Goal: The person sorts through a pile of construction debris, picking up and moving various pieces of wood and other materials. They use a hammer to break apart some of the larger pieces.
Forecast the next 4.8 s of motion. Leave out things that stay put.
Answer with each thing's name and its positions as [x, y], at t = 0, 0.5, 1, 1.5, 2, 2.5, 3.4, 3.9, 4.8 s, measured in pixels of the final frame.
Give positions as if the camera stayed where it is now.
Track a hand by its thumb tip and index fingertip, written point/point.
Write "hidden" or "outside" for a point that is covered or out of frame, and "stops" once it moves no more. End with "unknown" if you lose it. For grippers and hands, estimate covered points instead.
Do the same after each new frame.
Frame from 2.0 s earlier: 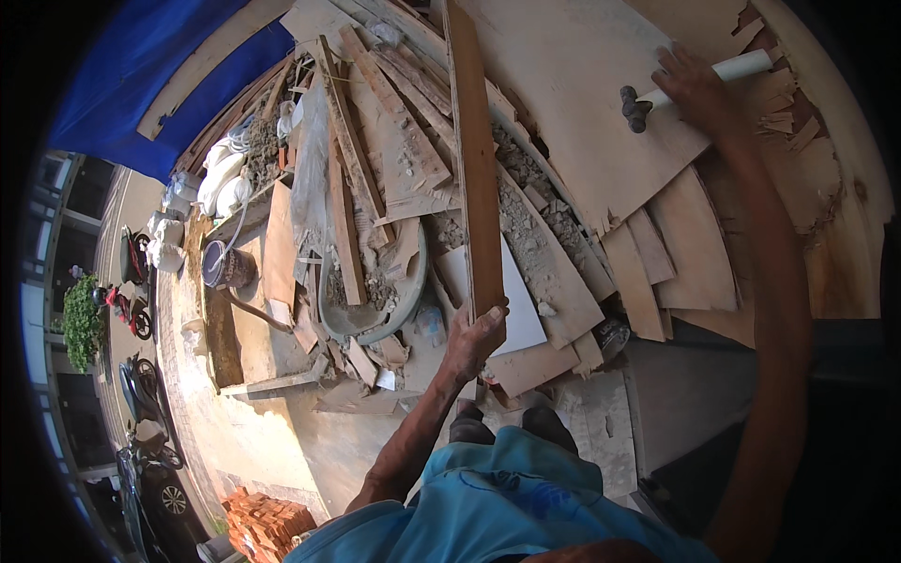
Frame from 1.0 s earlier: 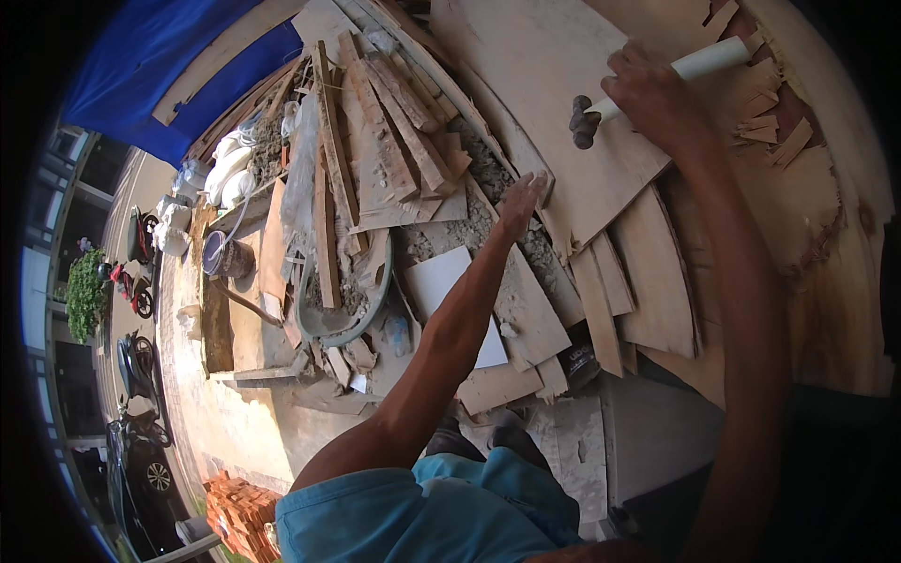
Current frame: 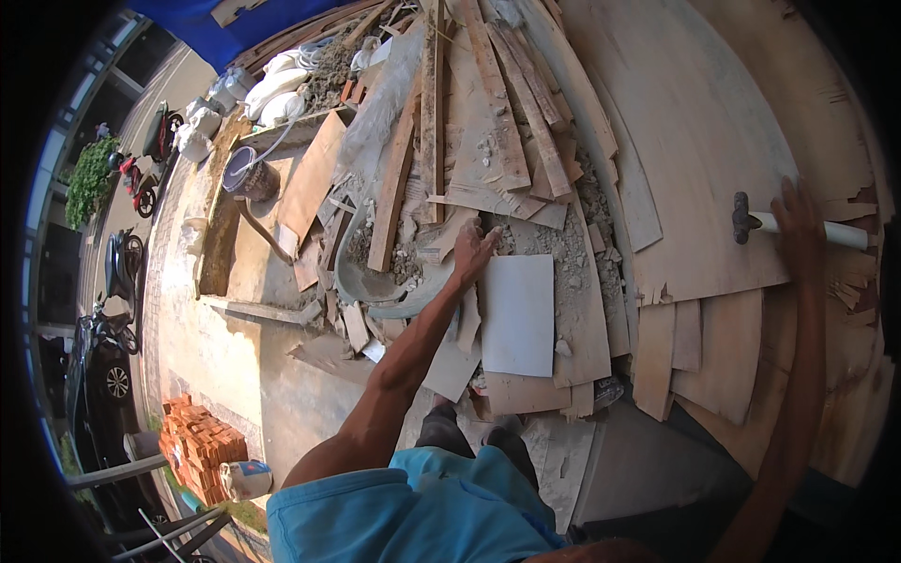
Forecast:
wooden plank with attached block: [535, 101] [535, 101] [535, 101] [535, 101] [535, 101] [535, 101] [535, 101] [535, 101] [512, 95]
long flat wooden slat: [494, 87] [493, 73] [482, 74] [457, 114] [423, 161] [324, 174] [351, 46] stops
left hand: [498, 230]/[480, 223] [527, 176]/[504, 175] [517, 170]/[502, 175] [479, 202]/[479, 213] [414, 338]/[408, 325] [360, 369]/[346, 354] [384, 258]/[380, 251] [423, 265]/[418, 258] [536, 191]/[529, 186]

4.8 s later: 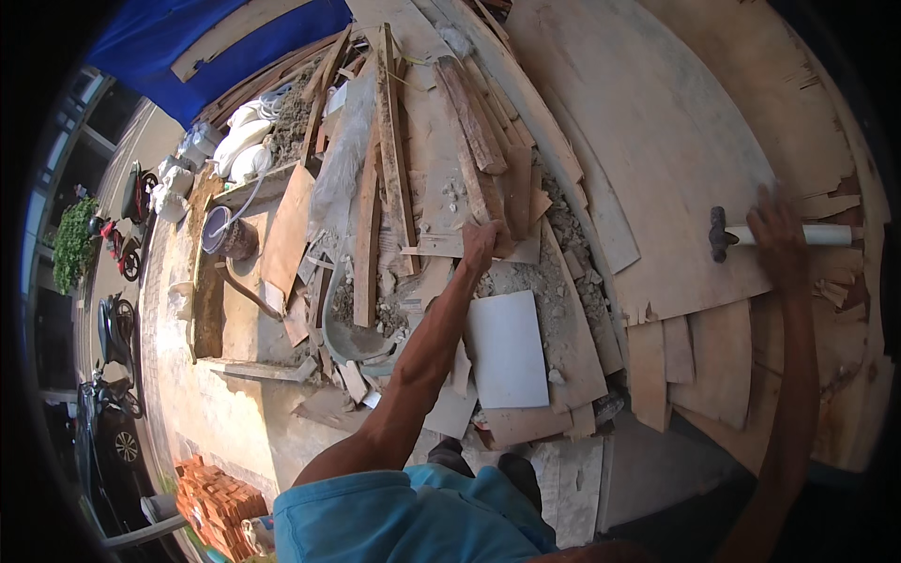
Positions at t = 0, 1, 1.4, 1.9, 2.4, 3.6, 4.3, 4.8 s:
wooden plank with attached block: [472, 137] [275, 199] [305, 73] [309, 76] [309, 76] [309, 76] [309, 76] hidden
long dirty wooden beam: [394, 144] [394, 144] [394, 144] [394, 144] [390, 174] [305, 195] [220, 236] [245, 154]
left hand: [508, 231]/[501, 227] [293, 321]/[295, 305] [294, 140]/[293, 143] [398, 304]/[393, 307] [420, 270]/[405, 268] [349, 305]/[355, 307] [320, 372]/[319, 369] [307, 155]/[309, 151]
right hand: [766, 226]/[759, 215] [773, 229]/[769, 219] [778, 235]/[771, 219] [783, 232]/[771, 214] [790, 235]/[775, 213] [777, 230]/[770, 216] stops

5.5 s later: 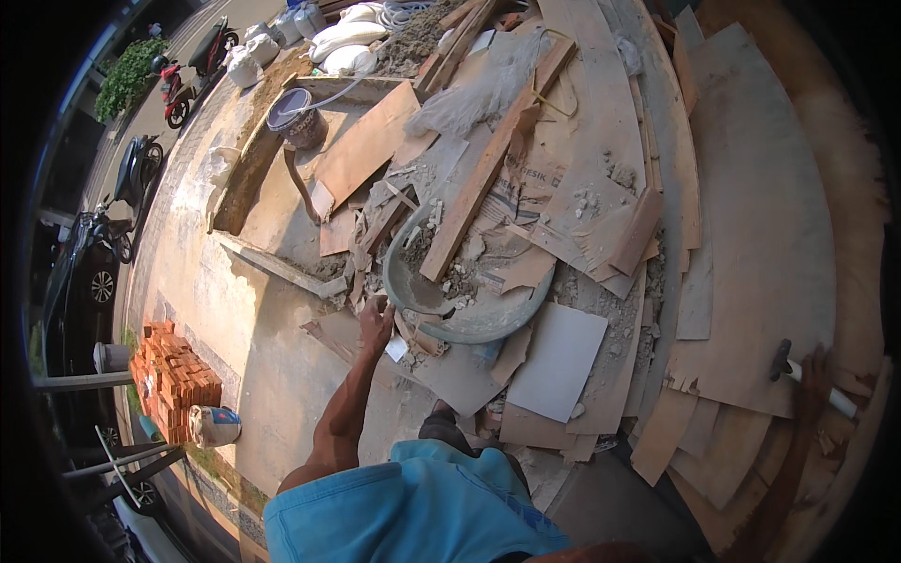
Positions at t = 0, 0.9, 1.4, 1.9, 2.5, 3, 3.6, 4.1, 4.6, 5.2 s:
thick reddish wooden beam: [491, 155] [487, 166] [488, 153] [465, 223] [554, 197] [423, 289] [374, 274] [411, 51] [466, 43] [466, 43]
left hand: [392, 307]/[382, 295] [451, 265]/[434, 252] [439, 260]/[428, 250] [375, 379]/[345, 340] [286, 328]/[269, 299] [127, 390]/[99, 382] [358, 459]/[338, 450] [345, 135]/[336, 135] [446, 240]/[446, 230] [353, 411]/[352, 415]
right hand: [808, 368]/[812, 352] [819, 388]/[818, 365] [814, 382]/[816, 363] [807, 372]/[809, 357] [807, 361]/[806, 350] [805, 358]/[805, 350] [806, 360]/[807, 349] [803, 356]/[804, 344] [804, 367]/[806, 356] [808, 366]/[809, 355]

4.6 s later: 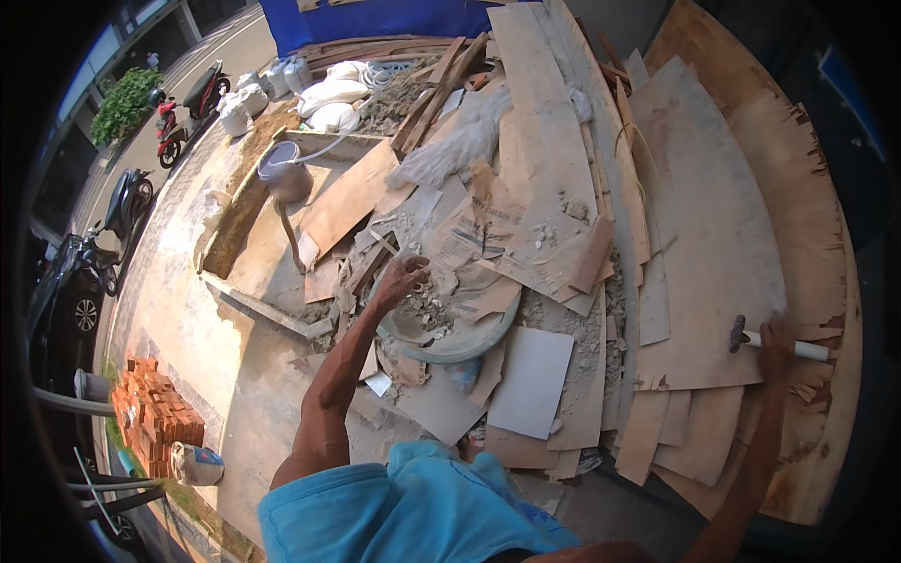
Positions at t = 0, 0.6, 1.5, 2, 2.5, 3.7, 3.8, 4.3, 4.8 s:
hammer with white handle: [779, 343] [780, 346] [769, 334] [764, 340] [756, 363] [315, 469] [300, 492] outside [327, 559]
left hand: [427, 268]/[427, 262] [341, 438]/[341, 442] [367, 443]/[366, 442] [374, 435]/[371, 432] [384, 440]/[383, 437] [327, 447]/[324, 449] [312, 481]/[308, 484] outside [343, 551]/[341, 552]
right hand: [769, 341]/[769, 330] [771, 336]/[770, 327] [761, 331]/[758, 322] [755, 329]/[752, 320] [745, 355]/[747, 349] [581, 316]/[592, 309] [586, 304]/[600, 299] [580, 279]/[605, 276] [586, 278]/[603, 279]

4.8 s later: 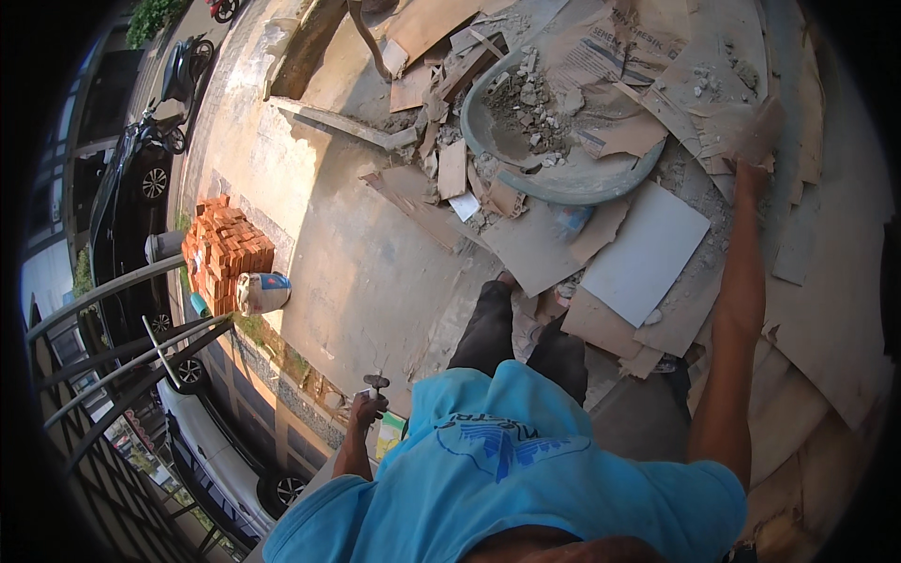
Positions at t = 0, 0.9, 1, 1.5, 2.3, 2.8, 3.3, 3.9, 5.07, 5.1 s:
hammer with white handle: [367, 408] [369, 398] [368, 399] [380, 397] [385, 387] [385, 387] [381, 383] [383, 354] [370, 328] [370, 324]
stack of plywood scraps with short wood block: [721, 113] [721, 113] [721, 113] [703, 117] [652, 119] [596, 124] stops
long narrow plywood strip: [777, 219] [777, 219] [777, 219] [777, 219] [777, 219] [777, 219] [777, 219] [782, 127] [772, 132] [775, 138]
left hand: [385, 401]/[383, 401] [387, 389]/[385, 388] [388, 391]/[386, 390] [396, 391]/[394, 389] [402, 385]/[399, 382] [398, 382]/[400, 377] [392, 378]/[397, 373] [395, 356]/[395, 353] [393, 316]/[392, 315] [393, 311]/[392, 310]
right hand: [737, 156]/[753, 168] [721, 167]/[739, 173] [735, 173]/[754, 180] [740, 173]/[739, 181] [678, 174]/[676, 168] [662, 173]/[665, 166] [702, 307]/[716, 309] [692, 315]/[701, 316] [732, 339]/[738, 336] [733, 340]/[739, 337]

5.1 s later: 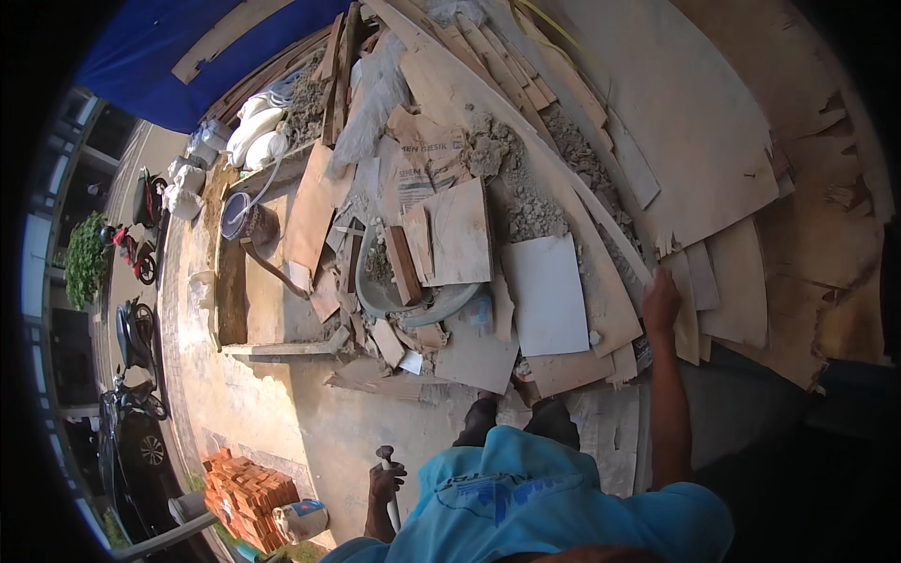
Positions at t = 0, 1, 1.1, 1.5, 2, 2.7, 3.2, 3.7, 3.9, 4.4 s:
hammer with white handle: [389, 486] [485, 240] [487, 224] [490, 214] [533, 194] [648, 232] [681, 212] [621, 145] [582, 213] [453, 359]
long narrow plywood strip: [532, 134] [498, 265] [555, 287] [556, 231] [656, 238] [745, 282] [828, 265] [724, 202] [781, 194] [759, 205]
left hand: [400, 466]/[400, 466] [464, 182]/[478, 187] [468, 168]/[483, 173] [488, 163]/[491, 168] [558, 174]/[549, 160] [678, 219]/[666, 201] [708, 179]/[689, 165] [652, 110]/[640, 113] [604, 164]/[595, 166] [489, 334]/[487, 333]
right hand: [654, 280]/[657, 272] [714, 455]/[721, 446] [710, 471]/[718, 462] [707, 482]/[713, 469] [667, 506]/[681, 491] [613, 510]/[632, 502] [647, 498]/[662, 487] [680, 392]/[692, 379] [677, 347]/[690, 335] [710, 286]/[717, 278]

